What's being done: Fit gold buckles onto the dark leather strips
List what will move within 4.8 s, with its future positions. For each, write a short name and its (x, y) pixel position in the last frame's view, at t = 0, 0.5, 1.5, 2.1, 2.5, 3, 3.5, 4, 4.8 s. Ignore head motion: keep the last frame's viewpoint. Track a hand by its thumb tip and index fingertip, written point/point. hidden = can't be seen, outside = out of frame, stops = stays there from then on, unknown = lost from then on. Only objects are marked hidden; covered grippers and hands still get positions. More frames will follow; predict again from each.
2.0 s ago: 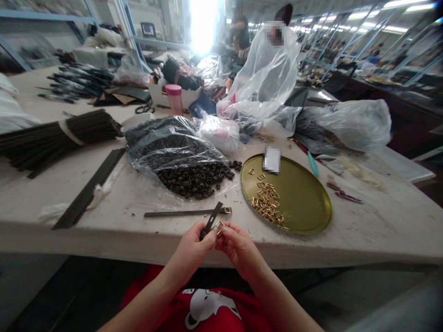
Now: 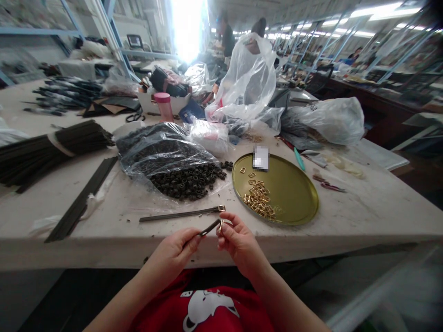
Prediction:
dark leather strip: (205, 231) (200, 233) (210, 236) (208, 244) (200, 247) (202, 244) (202, 245) (202, 241) (203, 246)
gold buckle: (220, 225) (218, 226) (209, 238) (210, 242) (208, 241) (212, 242) (214, 243) (211, 235) (212, 242)
left hand: (202, 240)/(206, 247) (196, 236)/(201, 242) (212, 236)/(211, 247) (210, 243)/(205, 255) (206, 243)/(203, 252) (210, 240)/(206, 249) (210, 243)/(210, 252) (209, 238)/(210, 245) (213, 243)/(214, 242)
right hand: (222, 225)/(221, 217) (218, 225)/(214, 219) (211, 232)/(212, 236) (217, 241)/(209, 239) (211, 243)/(212, 247) (215, 241)/(216, 242) (215, 236)/(218, 237) (215, 239)/(216, 237) (219, 245)/(209, 239)

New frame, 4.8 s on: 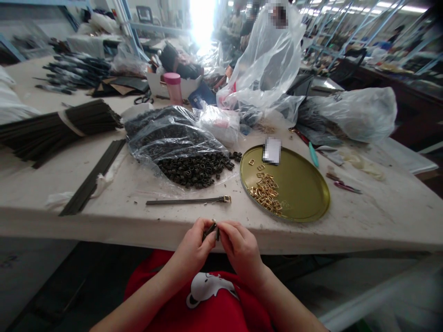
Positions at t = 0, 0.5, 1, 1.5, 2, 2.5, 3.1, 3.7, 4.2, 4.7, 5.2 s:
dark leather strip: (207, 233) (219, 236) (210, 214) (207, 198) (205, 210) (204, 220) (213, 226) (210, 239) (208, 234) (208, 222) (206, 224)
small dark leather loop: hidden hidden (232, 167) (222, 183) (216, 208) (216, 217) (220, 226) (217, 238) (216, 230) (214, 219) hidden
left hand: (217, 231)/(218, 231) (225, 239)/(234, 230) (220, 212)/(215, 223) (216, 196)/(215, 205) (215, 207)/(215, 212) (211, 219)/(216, 220) (218, 229)/(229, 234) (213, 241)/(211, 252) (215, 235)/(219, 237) (210, 224)/(212, 213) (213, 220)/(210, 230)
right hand: (223, 233)/(214, 227) (224, 226)/(223, 218) (231, 171)/(229, 171) (223, 181)/(223, 185) (219, 209)/(214, 209) (220, 217)/(213, 216) (223, 230)/(208, 222) (220, 237)/(217, 241) (216, 234)/(211, 230) (217, 223)/(210, 213) (217, 230)/(210, 214)

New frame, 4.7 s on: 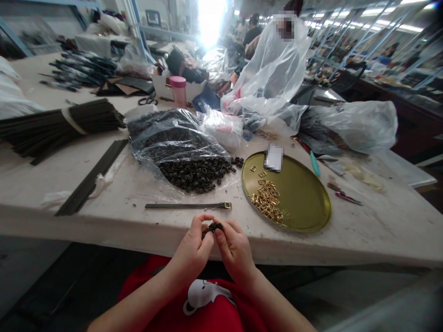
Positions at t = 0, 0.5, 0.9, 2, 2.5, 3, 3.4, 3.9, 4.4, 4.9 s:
dark leather strip: (208, 230) (206, 232) (217, 247) (217, 256) (218, 250) (218, 261) (214, 265) (213, 252) (210, 246) (212, 251)
small dark leather loop: (215, 226) hidden hidden (222, 257) (222, 250) (223, 256) (221, 255) (219, 253) (216, 246) (217, 252)
left hand: (211, 232)/(213, 220) (214, 228)/(210, 237) (219, 240)/(215, 253) (222, 258)/(218, 258) (222, 252)/(219, 255) (220, 261)/(221, 267) (221, 271)/(224, 277) (217, 256)/(216, 261) (215, 248)/(220, 250) (218, 254)/(212, 265)
right hand: (218, 231)/(211, 220) (218, 238)/(211, 221) (223, 249)/(218, 245) (226, 254)/(228, 250) (227, 252)/(225, 248) (228, 262)/(221, 252) (224, 277)/(216, 261) (234, 251)/(230, 256) (224, 245)/(221, 246) (223, 250)/(228, 253)

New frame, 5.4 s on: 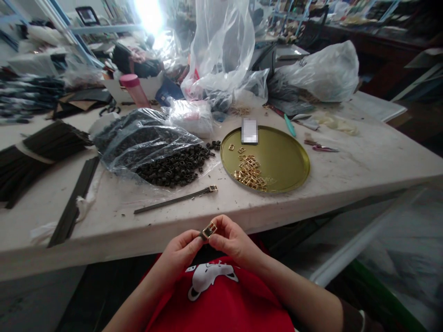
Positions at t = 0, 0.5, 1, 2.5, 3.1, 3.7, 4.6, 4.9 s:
dark leather strip: (202, 237) (209, 236) (207, 232) (177, 207) (173, 207) stops
gold buckle: (209, 231) (215, 232) hidden (200, 197) (210, 191) stops
dark leather strip: hidden hidden hidden (124, 214) (190, 222) (192, 226) (133, 199) (171, 202)
left hand: (209, 238)/(208, 248) (213, 237)/(210, 247) (209, 224)/(204, 237) (116, 222)/(117, 226) (194, 222)/(199, 225) (203, 213)/(203, 211) (102, 188)/(97, 189) (179, 209)/(174, 211)
right hand: (209, 234)/(212, 232) (204, 237)/(208, 233) (203, 233)/(203, 229) (202, 195)/(198, 189) (209, 186)/(204, 196) (211, 187)/(209, 197) (215, 205)/(214, 206) (212, 203)/(208, 214)

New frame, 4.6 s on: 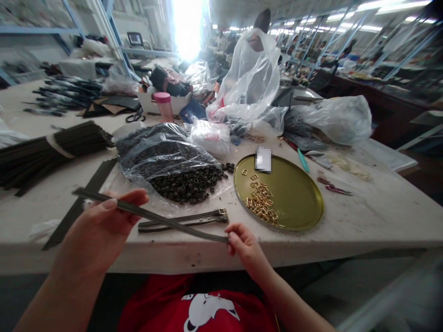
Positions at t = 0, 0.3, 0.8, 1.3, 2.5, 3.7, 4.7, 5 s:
dark leather strip: (152, 217) (194, 229) (202, 261) (203, 255) (182, 239) (190, 260) (209, 245) (212, 233)
small dark leather loop: hidden hidden hidden hidden (211, 190) (217, 232) (216, 238) hidden
left hand: (130, 203)/(125, 202) (201, 239)/(196, 241) (219, 248)/(215, 248) (216, 247)/(213, 241) (195, 219)/(195, 222) (211, 241)/(205, 249) (217, 241)/(215, 253) (214, 231)/(216, 234)
right hand: (229, 235)/(226, 235) (233, 237)/(223, 245) (224, 221)/(229, 239) (218, 233)/(217, 242) (212, 190)/(213, 191) (217, 228)/(211, 226) (222, 221)/(221, 227) (212, 231)/(211, 232)

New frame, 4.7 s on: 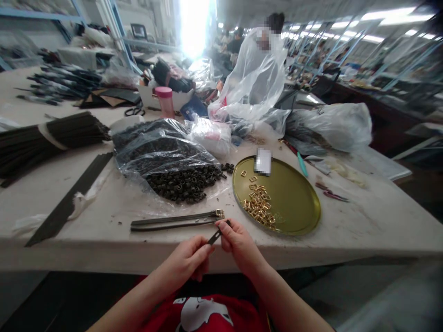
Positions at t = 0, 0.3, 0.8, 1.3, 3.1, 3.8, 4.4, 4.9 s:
dark leather strip: (205, 247) (209, 234) (207, 225) (206, 215) (195, 235) (182, 260) (190, 240) (190, 246)
gold buckle: (244, 173) (244, 173) (241, 169) (221, 197) (206, 237) (209, 240) (212, 230) (214, 234)
left hand: (214, 244)/(211, 255) (211, 232)/(213, 235) unknown
right hand: (220, 222)/(219, 229) (209, 232)/(207, 234) (241, 171)/(244, 169) (227, 199)/(225, 198) (204, 244)/(208, 246) (212, 238)/(209, 228) (216, 227)/(213, 219) (217, 235)/(216, 227)

